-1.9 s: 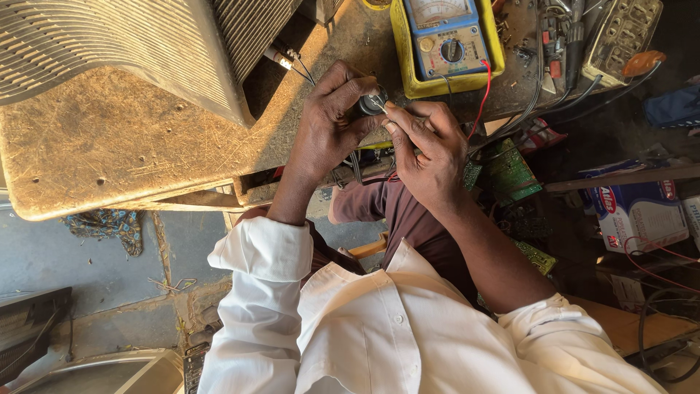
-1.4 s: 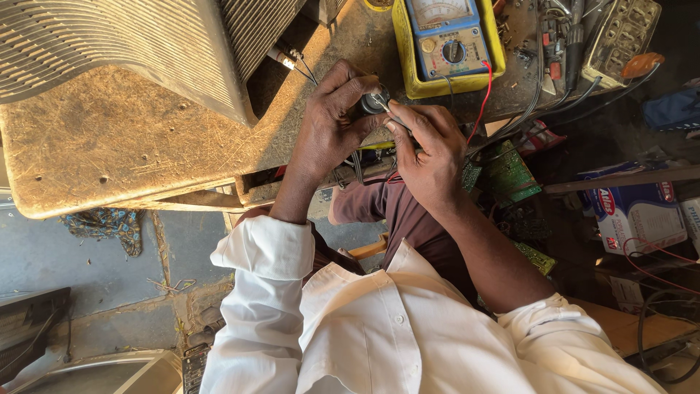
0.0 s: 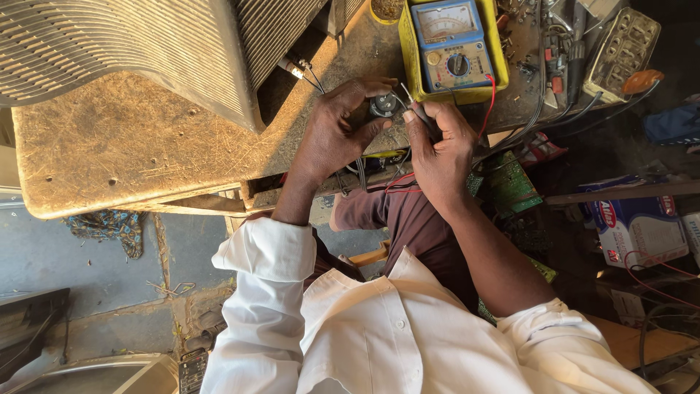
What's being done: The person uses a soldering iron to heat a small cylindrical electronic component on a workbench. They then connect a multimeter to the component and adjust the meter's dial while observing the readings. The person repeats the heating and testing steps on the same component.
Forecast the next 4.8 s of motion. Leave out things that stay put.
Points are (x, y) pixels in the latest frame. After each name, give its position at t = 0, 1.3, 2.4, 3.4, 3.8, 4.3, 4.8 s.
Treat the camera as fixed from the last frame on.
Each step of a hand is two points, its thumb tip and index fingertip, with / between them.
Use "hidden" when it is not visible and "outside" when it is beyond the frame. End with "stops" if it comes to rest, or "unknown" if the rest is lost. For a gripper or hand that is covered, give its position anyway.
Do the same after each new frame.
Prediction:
multimeter test probes with leads: (421, 114) (412, 119) (406, 125) stops
right hand: (409, 114)/(414, 110) (410, 124)/(411, 101) (399, 128)/(399, 103) stops

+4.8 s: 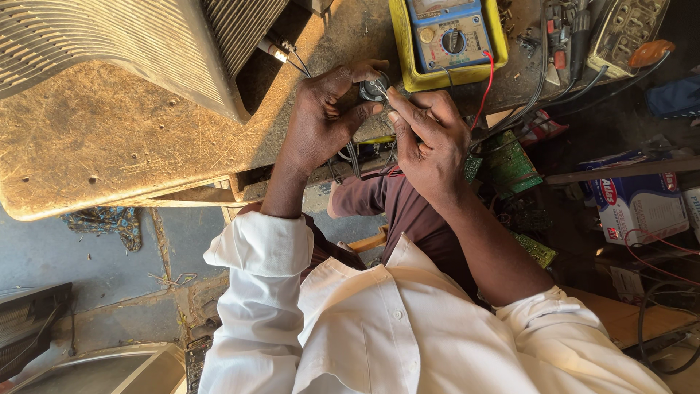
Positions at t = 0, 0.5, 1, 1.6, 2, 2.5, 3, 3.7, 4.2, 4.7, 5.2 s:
large black cylindrical capacitor: (373, 88) (373, 88) (372, 85) (372, 86) (373, 86) (373, 85) (372, 85) (366, 82) (365, 49) outside outside
multimeter test probes with leads: (398, 109) (398, 110) (397, 107) (396, 108) (397, 108) (398, 109) (397, 108) (422, 106) (422, 150) stops
left hand: (381, 109)/(381, 73) (381, 109)/(381, 74) (379, 109)/(379, 72) (379, 107)/(379, 72) (379, 107)/(380, 74) (379, 107)/(380, 73) (377, 106)/(378, 73) (376, 106)/(369, 55) (385, 72)/(358, 5) outside outside
right hand: (393, 116)/(390, 90) (393, 116)/(389, 91) (391, 116)/(388, 90) (391, 116)/(388, 90) (390, 116)/(388, 91) (391, 117)/(389, 91) (389, 116)/(387, 90) (407, 108)/(417, 85) (418, 148)/(425, 142) (418, 153)/(419, 141) (419, 154)/(417, 141)

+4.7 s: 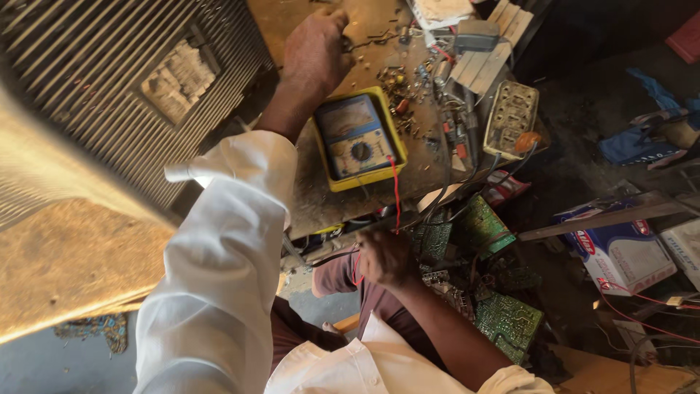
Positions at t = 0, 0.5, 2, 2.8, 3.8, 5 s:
large black cylindrical capacitor: (345, 44) (343, 65) stops
small grey cylindrical capacitor: (404, 36) hidden (299, 197) (287, 204) (296, 207) (291, 211)
multimeter test probes with leads: (364, 238) (366, 242) (371, 233) (364, 208) (351, 199) (331, 217)
left hand: (352, 53)/(344, 22) (429, 55)/(447, 36) (314, 201)/(318, 176) (307, 211)/(309, 181) (309, 215)/(315, 190) (309, 214)/(315, 193)
right hand: (364, 242)/(361, 232) (366, 242)/(361, 232) (370, 231)/(371, 228) (350, 203)/(350, 197) (336, 203)/(336, 197) (330, 222)/(324, 206)

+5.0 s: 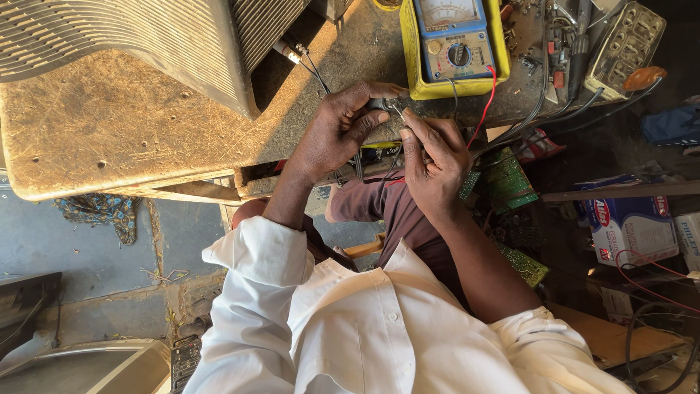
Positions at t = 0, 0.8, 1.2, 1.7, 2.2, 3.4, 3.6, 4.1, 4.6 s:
multimeter test probes with leads: (410, 125) (406, 126) (405, 127) (405, 128) (405, 127) (405, 127) (410, 130) (419, 130) (428, 129)
right hand: (405, 130)/(407, 110) (402, 132)/(403, 113) (401, 133)/(402, 113) (401, 133)/(402, 114) (400, 134)/(401, 114) (403, 133)/(402, 111) (404, 131)/(408, 110) (405, 121)/(410, 111) (414, 119)/(415, 111)

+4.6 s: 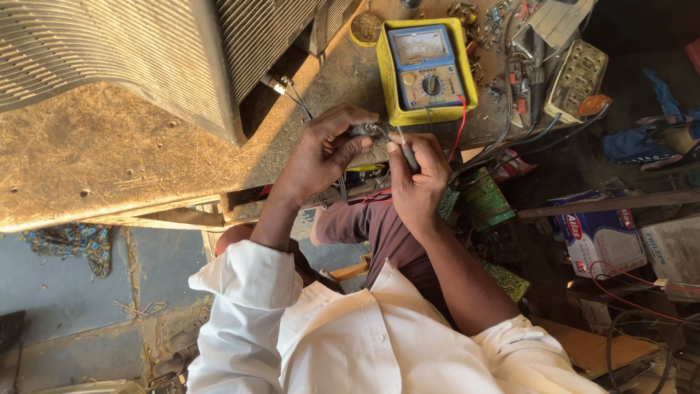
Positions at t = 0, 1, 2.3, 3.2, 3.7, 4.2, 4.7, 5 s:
multimeter test probes with leads: (408, 153) (406, 150) (391, 152) (387, 155) stops
right hand: (394, 144)/(395, 137) (391, 142)/(392, 134) (391, 154)/(390, 137) (385, 159)/(384, 140) stops

